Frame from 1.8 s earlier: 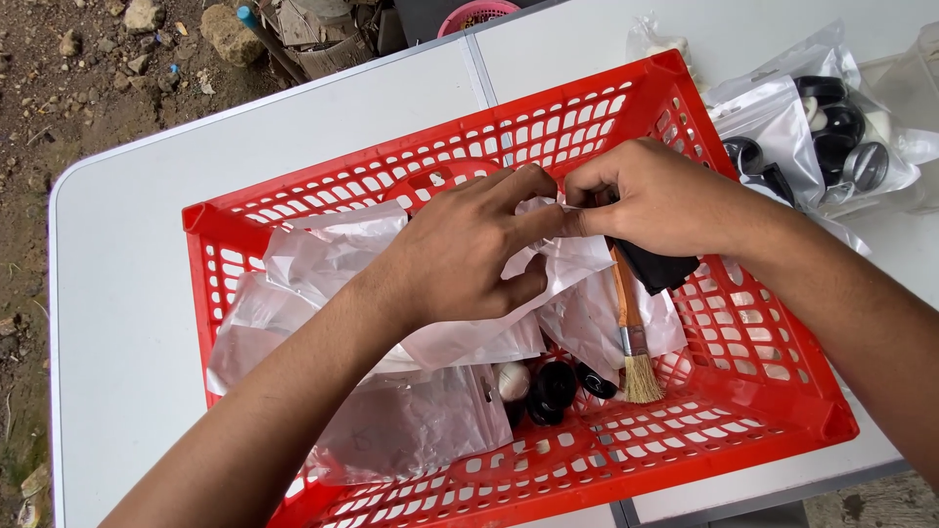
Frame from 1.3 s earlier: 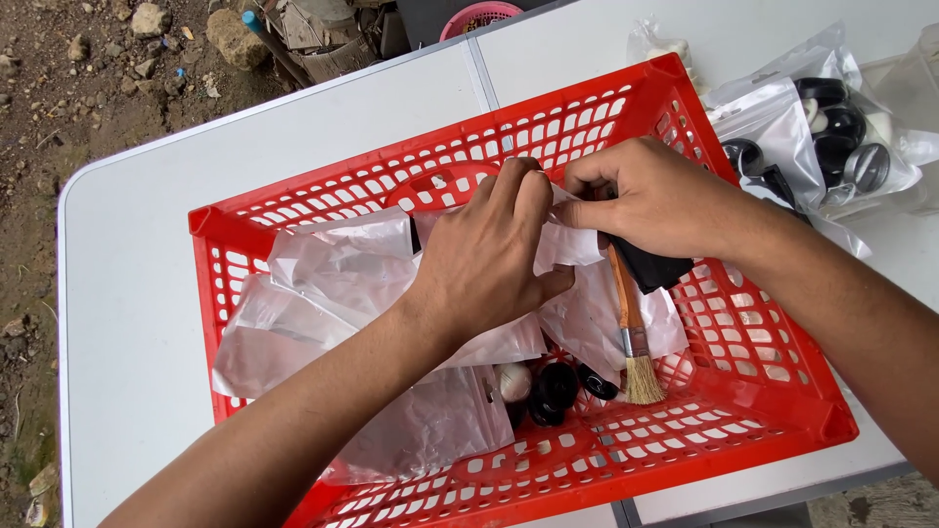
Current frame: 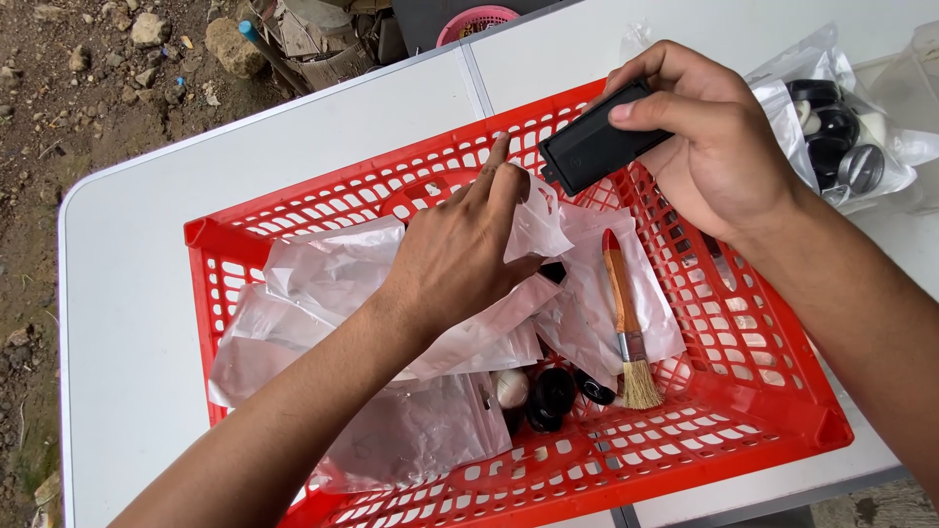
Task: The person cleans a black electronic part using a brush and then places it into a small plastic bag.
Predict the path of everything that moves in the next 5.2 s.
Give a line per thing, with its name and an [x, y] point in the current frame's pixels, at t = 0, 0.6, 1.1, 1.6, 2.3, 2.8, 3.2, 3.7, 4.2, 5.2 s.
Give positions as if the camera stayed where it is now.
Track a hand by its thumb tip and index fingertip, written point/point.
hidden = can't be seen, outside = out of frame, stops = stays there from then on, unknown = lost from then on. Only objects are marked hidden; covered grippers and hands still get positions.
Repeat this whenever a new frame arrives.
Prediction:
black rectangular electronic part: [606, 141] [616, 249] [626, 237] [623, 236] [616, 250] [619, 260] [630, 240] [606, 171] [572, 157] [566, 185]
small white plastic bag marked Rp 5.000: [528, 227] [519, 225] [514, 185] [506, 194] [507, 189] [513, 206] [501, 191] [513, 212] [496, 211] [497, 217]
left hand: [544, 266]/[511, 200] [520, 245]/[504, 125] [510, 276]/[496, 128] [511, 285]/[459, 133] [551, 265]/[500, 105] [573, 271]/[522, 127] [559, 240]/[511, 120] [570, 256]/[526, 144] [540, 232]/[491, 138] [543, 249]/[488, 153]
right hand: [623, 112]/[617, 88] [551, 267]/[519, 209] [561, 228]/[548, 211] [560, 243]/[545, 212] [564, 261]/[538, 221] [579, 261]/[541, 216] [570, 210]/[538, 187] [636, 64]/[617, 113] [573, 184]/[565, 130] [571, 210]/[556, 158]

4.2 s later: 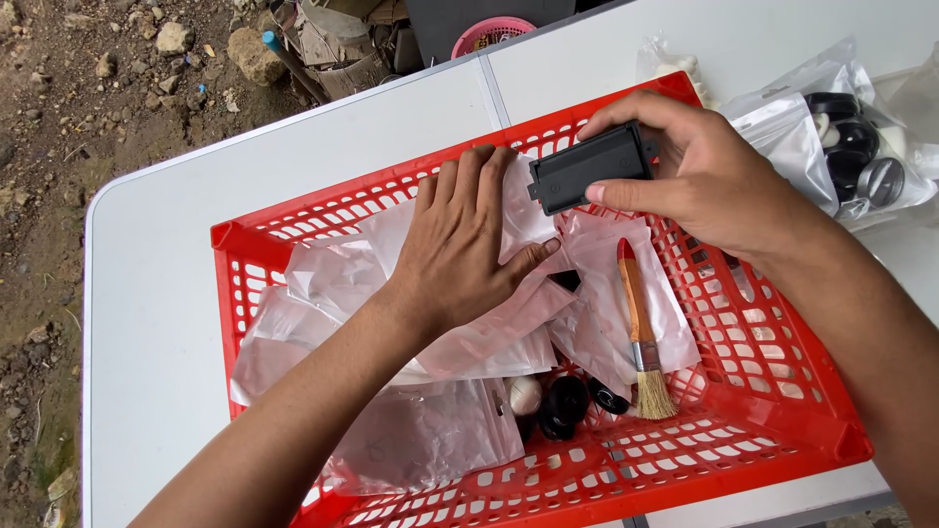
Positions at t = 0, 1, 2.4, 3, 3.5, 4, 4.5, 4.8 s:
black rectangular electronic part: [590, 169] [583, 196] [584, 204] [582, 229] [594, 227] [593, 225] [604, 228] [637, 314]
small white plastic bag marked Rp 5.000: [514, 220] [514, 226] [518, 230] [525, 253] [533, 259] [442, 256] [483, 261] [445, 268]
left hand: [557, 242]/[510, 149] [558, 258]/[506, 163] [571, 262]/[508, 168] [569, 281]/[533, 192] [570, 279]/[554, 184] [573, 271]/[543, 155] [512, 230]/[497, 225] [471, 197]/[453, 221]
right hand: [590, 195]/[583, 142] [589, 220]/[574, 169] [582, 220]/[566, 184] [583, 252]/[555, 217] [586, 246]/[536, 186] [588, 271]/[552, 197] [596, 254]/[565, 228] [611, 308]/[609, 311]

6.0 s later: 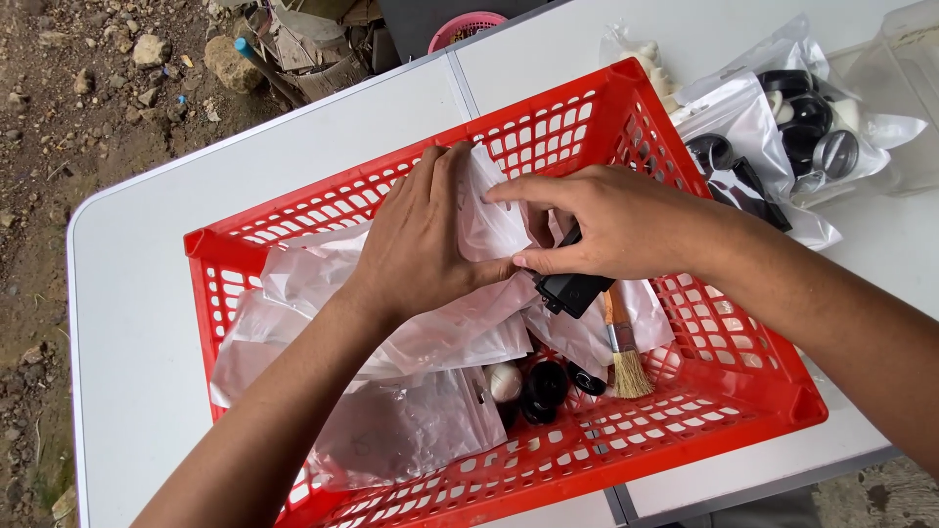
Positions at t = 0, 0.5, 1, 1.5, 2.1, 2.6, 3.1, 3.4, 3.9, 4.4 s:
black rectangular electronic part: [577, 276] [586, 291] [589, 274] [575, 259] [581, 265] [584, 278] [602, 292] [603, 294] [602, 289] [610, 129]
small white plastic bag marked Rp 5.000: [481, 223] [502, 227] [474, 202] [506, 264] [500, 230] [491, 216] [492, 202] [504, 209] [504, 206] [483, 197]
left hand: [528, 267]/[464, 145] [551, 275]/[504, 155] [427, 198]/[434, 160] [449, 231]/[520, 229] [521, 269]/[515, 191] [520, 266]/[497, 171] [534, 250]/[492, 146] [543, 254]/[506, 154] [557, 255]/[509, 148] [530, 230]/[473, 152]
right hand: [525, 264]/[491, 197] [528, 277]/[538, 292] [547, 247]/[482, 199] [539, 230]/[515, 225] [549, 228]/[554, 229] [549, 243]/[569, 252] [535, 267]/[560, 279] [545, 271]/[553, 255] [553, 251]/[591, 249] [629, 67]/[603, 87]

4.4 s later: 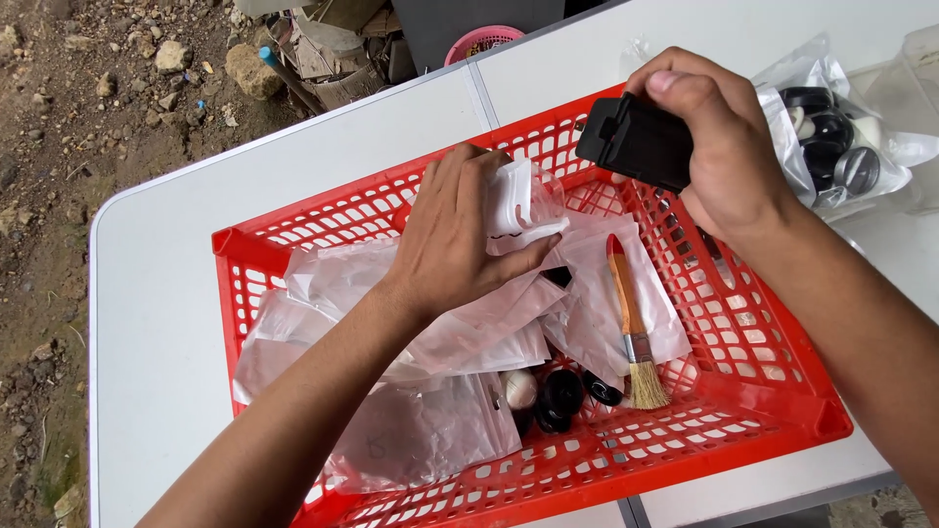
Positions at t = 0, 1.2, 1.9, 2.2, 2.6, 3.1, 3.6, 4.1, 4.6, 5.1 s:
black rectangular electronic part: [638, 142] [586, 184] [583, 192] [598, 222] [608, 227] [603, 209] [595, 210] [598, 205] [592, 207] [584, 203]
small white plastic bag marked Rp 5.000: [509, 205] [505, 228] [506, 229] [517, 240] [522, 236] [513, 204] [483, 166] [496, 130] [477, 118] [455, 193]
left hand: [555, 239]/[501, 161] [547, 269]/[516, 171] [545, 272]/[518, 169] [555, 292]/[537, 180] [552, 276]/[540, 166] [582, 243]/[504, 196] [548, 236]/[517, 227] [560, 211]/[517, 203] [525, 212]/[521, 225] [541, 233]/[513, 241]
right hand: [660, 82]/[631, 101] [576, 197]/[553, 164] [572, 208]/[547, 150] [569, 235]/[533, 173] [574, 239]/[536, 160] [572, 202]/[551, 150] [567, 195]/[554, 148] [569, 182]/[554, 143] [564, 182]/[553, 140] [556, 200]/[537, 151]

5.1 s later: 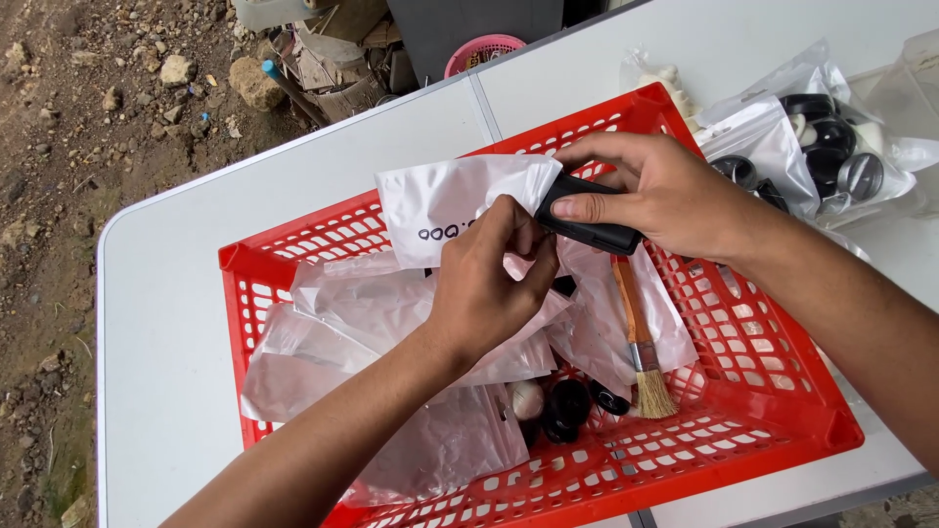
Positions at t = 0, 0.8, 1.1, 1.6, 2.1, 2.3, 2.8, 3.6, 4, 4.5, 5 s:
black rectangular electronic part: [588, 214] [606, 213] [602, 227] [595, 241] [598, 246] [571, 205] [576, 215] [582, 201] [570, 200] [577, 211] [569, 203]
small white plastic bag marked Rp 5.000: [459, 205] [464, 163] [478, 215] [487, 238] [508, 260] [509, 240] [512, 254] [529, 260] [484, 291] [470, 315] [477, 307]
left hand: [545, 244]/[518, 253] [573, 259]/[569, 204] [568, 272]/[545, 151] [569, 277]/[552, 184] [575, 289]/[566, 189] [562, 268]/[532, 171] [564, 272]/[538, 169] [567, 287]/[550, 168] [528, 236]/[539, 191] [532, 223]/[575, 242] [526, 236]/[523, 262]
right hand: [561, 212]/[540, 163] [569, 205]/[559, 157] [571, 223]/[550, 179] [558, 256]/[543, 197] [578, 245]/[573, 190] [576, 248]/[566, 176] [583, 259]/[561, 188] [566, 230]/[565, 191] [574, 265]/[541, 153] [569, 253]/[545, 189] [565, 225]/[549, 184]

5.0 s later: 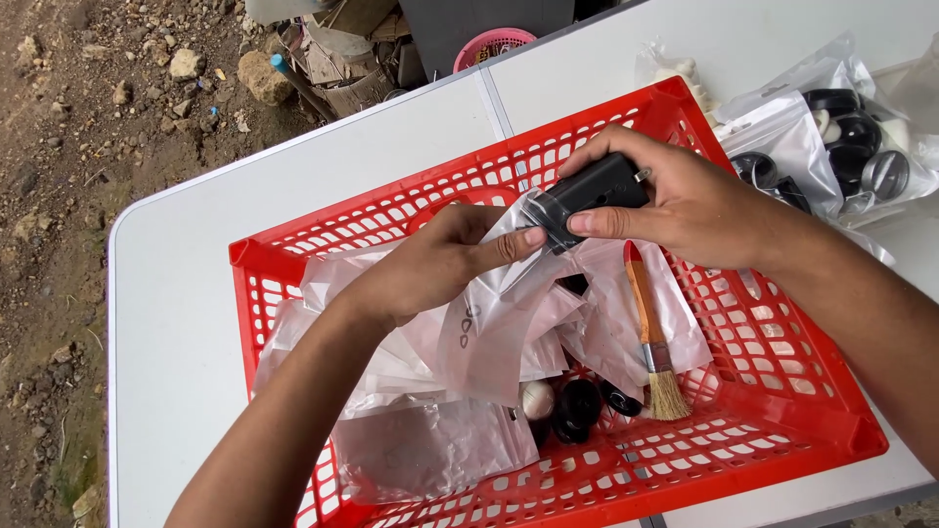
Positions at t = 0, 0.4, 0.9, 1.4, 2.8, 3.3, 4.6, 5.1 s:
black rectangular electronic part: [585, 202] [579, 205] [582, 197] [598, 204] [599, 258] [601, 285] [638, 179] [610, 174]
small white plastic bag marked Rp 5.000: [491, 308] [492, 299] [489, 319] [550, 363] [471, 286] [499, 289] [521, 207] [534, 212]
left hand: [543, 236]/[538, 262] [536, 239]/[524, 271] [523, 235]/[559, 236] [511, 304]/[539, 275] [484, 203]/[501, 183] [524, 216]/[543, 207] [567, 231]/[527, 135] [581, 253]/[536, 138]
right hand: [581, 225]/[565, 183] [585, 212]/[563, 186] [588, 222]/[574, 161] [593, 218]/[569, 186] [593, 272]/[528, 219] [594, 303]/[550, 269] [642, 180]/[621, 146] [623, 167]/[609, 145]

